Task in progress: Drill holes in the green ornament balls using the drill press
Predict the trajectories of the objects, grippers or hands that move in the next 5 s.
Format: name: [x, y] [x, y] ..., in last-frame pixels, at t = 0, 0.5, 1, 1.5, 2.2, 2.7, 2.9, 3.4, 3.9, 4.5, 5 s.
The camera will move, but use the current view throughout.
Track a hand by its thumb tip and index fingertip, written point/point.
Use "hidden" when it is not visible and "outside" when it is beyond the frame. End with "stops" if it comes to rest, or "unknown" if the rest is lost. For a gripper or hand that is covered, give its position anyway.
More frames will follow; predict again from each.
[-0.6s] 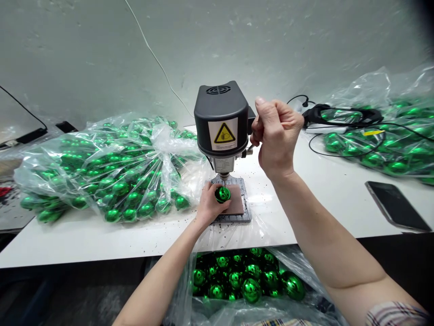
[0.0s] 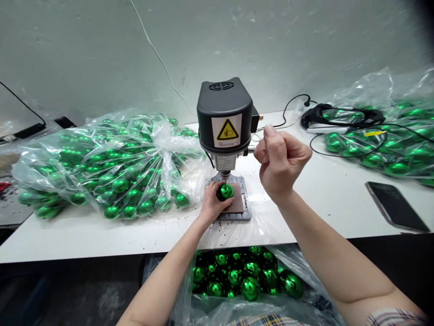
drill press feed lever with red knob: [258, 150] [255, 158] [256, 138] [255, 135] [256, 136] [257, 138] [258, 136] [257, 131] [258, 153] [254, 161] [255, 137]
shiny green ornament ball: [225, 192] [225, 192] [222, 195] [200, 297] stops
shiny green ornament ball: hidden hidden hidden hidden [196, 172] [215, 191] [220, 189] [225, 191] [226, 192] [226, 192] [230, 272]
left hand: [233, 198]/[227, 183] [233, 198]/[227, 183] [230, 205]/[223, 190] [188, 173]/[189, 171] [196, 172]/[195, 164] [217, 194]/[212, 183] [223, 193]/[217, 184] [231, 197]/[223, 183] [231, 197]/[223, 184] [232, 197]/[224, 185] [232, 245]/[225, 226]
right hand: [267, 126]/[270, 161] [258, 168]/[273, 187] [259, 102]/[266, 135] [257, 98]/[266, 131] [260, 97]/[269, 131] [262, 92]/[271, 130] [261, 88]/[270, 125] [261, 76]/[270, 117] [267, 133]/[271, 167] [257, 170]/[272, 189] [257, 100]/[268, 125]

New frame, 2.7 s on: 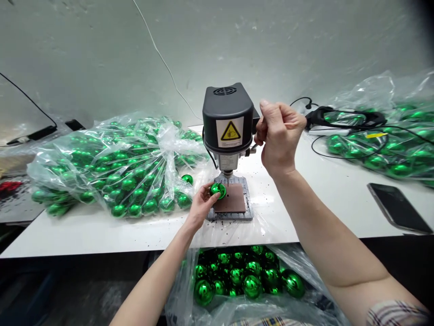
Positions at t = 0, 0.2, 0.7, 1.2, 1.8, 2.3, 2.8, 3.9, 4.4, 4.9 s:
drill press feed lever with red knob: [258, 139] [259, 137] [258, 132] [259, 153] [256, 161] [257, 138] [256, 137] [258, 135] [258, 135] [258, 155]
shiny green ornament ball: [218, 191] [222, 189] [228, 191] [228, 192] [229, 192] [232, 269] [223, 275] stops
shiny green ornament ball: [186, 180] [186, 180] [186, 180] [186, 180] [186, 180] [186, 180] [191, 173] [228, 190] stops
left hand: [220, 193]/[215, 183] [226, 192]/[220, 184] [233, 196]/[226, 184] [234, 197]/[226, 184] [234, 197]/[226, 185] [235, 242]/[228, 224] [196, 180]/[195, 170] [233, 198]/[227, 186] stops
right hand: [262, 97]/[271, 131] [262, 93]/[270, 127] [261, 82]/[271, 119] [267, 134]/[271, 165] [258, 168]/[272, 187] [258, 103]/[268, 127] [259, 100]/[267, 128] [260, 94]/[267, 120] [262, 90]/[269, 122] [266, 149]/[272, 176]

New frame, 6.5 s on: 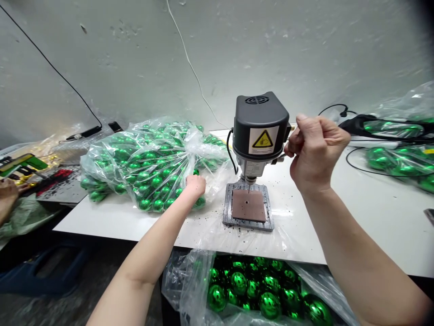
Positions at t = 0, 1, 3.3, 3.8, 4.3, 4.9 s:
drill press feed lever with red knob: [288, 148] [291, 148] [308, 134] [297, 139] stops
shiny green ornament ball: hidden [206, 171] [327, 261] [235, 202] [237, 192] [245, 195]
left hand: [215, 181]/[209, 184] [210, 177]/[202, 166] [355, 277]/[351, 245] [230, 196]/[232, 197] [241, 196]/[230, 187] [253, 203]/[244, 188]
right hand: [298, 117]/[303, 146] [301, 115]/[305, 145] [306, 99]/[311, 136] [300, 106]/[308, 138] [303, 102]/[309, 137] [306, 103]/[307, 137]

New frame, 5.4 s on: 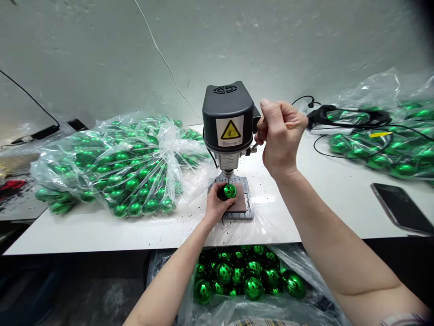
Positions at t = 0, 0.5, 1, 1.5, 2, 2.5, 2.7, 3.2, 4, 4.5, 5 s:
drill press feed lever with red knob: [259, 138] [255, 151] [256, 158] [255, 136] [255, 133] [256, 134] [255, 135] [259, 136] [259, 137] [258, 136] [259, 132]
shiny green ornament ball: [229, 191] [230, 191] [229, 191] [228, 222] hidden hidden hidden hidden hidden hidden hidden
shiny green ornament ball: hidden hidden hidden hidden hidden [185, 166] [190, 177] [218, 189] [224, 188] [206, 193] [217, 190]
left hand: [237, 198]/[226, 186] [236, 198]/[226, 186] [236, 198]/[226, 186] [236, 229]/[228, 212] [198, 166]/[198, 163] [182, 161]/[182, 157] [178, 167]/[188, 167] [221, 189]/[215, 181] [230, 192]/[222, 182] [205, 187]/[203, 186] [223, 194]/[213, 182]
right hand: [262, 98]/[272, 130] [267, 138]/[273, 167] [254, 173]/[272, 189] [258, 105]/[267, 133] [257, 106]/[266, 136] [259, 105]/[265, 135] [260, 104]/[268, 136] [263, 101]/[270, 134] [263, 101]/[268, 133] [263, 96]/[270, 130] [261, 79]/[268, 115]

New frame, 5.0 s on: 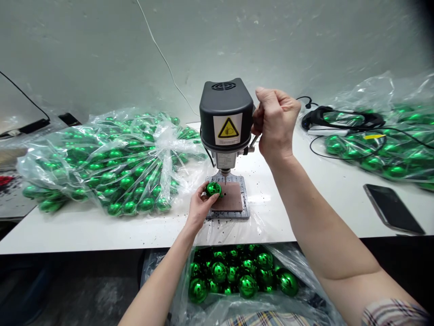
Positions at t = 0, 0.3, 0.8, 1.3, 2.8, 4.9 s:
shiny green ornament ball: [214, 189] [219, 186] [218, 187] [220, 188] [225, 210] hidden
left hand: [220, 193]/[210, 181] [227, 192]/[217, 179] [224, 191]/[214, 180] [227, 192]/[215, 182] [223, 215]/[217, 199] [241, 214]/[236, 203]
right hand: [261, 76]/[267, 114] [260, 75]/[266, 112] [260, 74]/[266, 111] [261, 73]/[264, 111] [268, 75]/[260, 95] unknown

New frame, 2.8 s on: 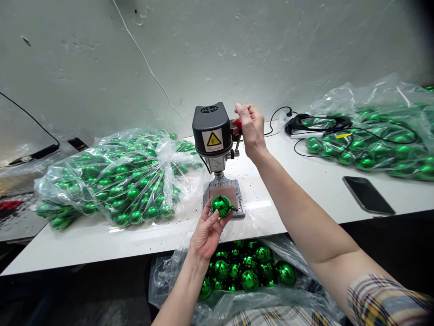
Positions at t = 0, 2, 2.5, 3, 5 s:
knotted clear bag of green balls: [117, 180] [117, 180] [125, 182] [133, 187] [128, 180]
left hand: [219, 210]/[214, 198] [234, 209]/[230, 200] [181, 196]/[178, 193] [107, 205]/[106, 212] [202, 195]/[202, 193]

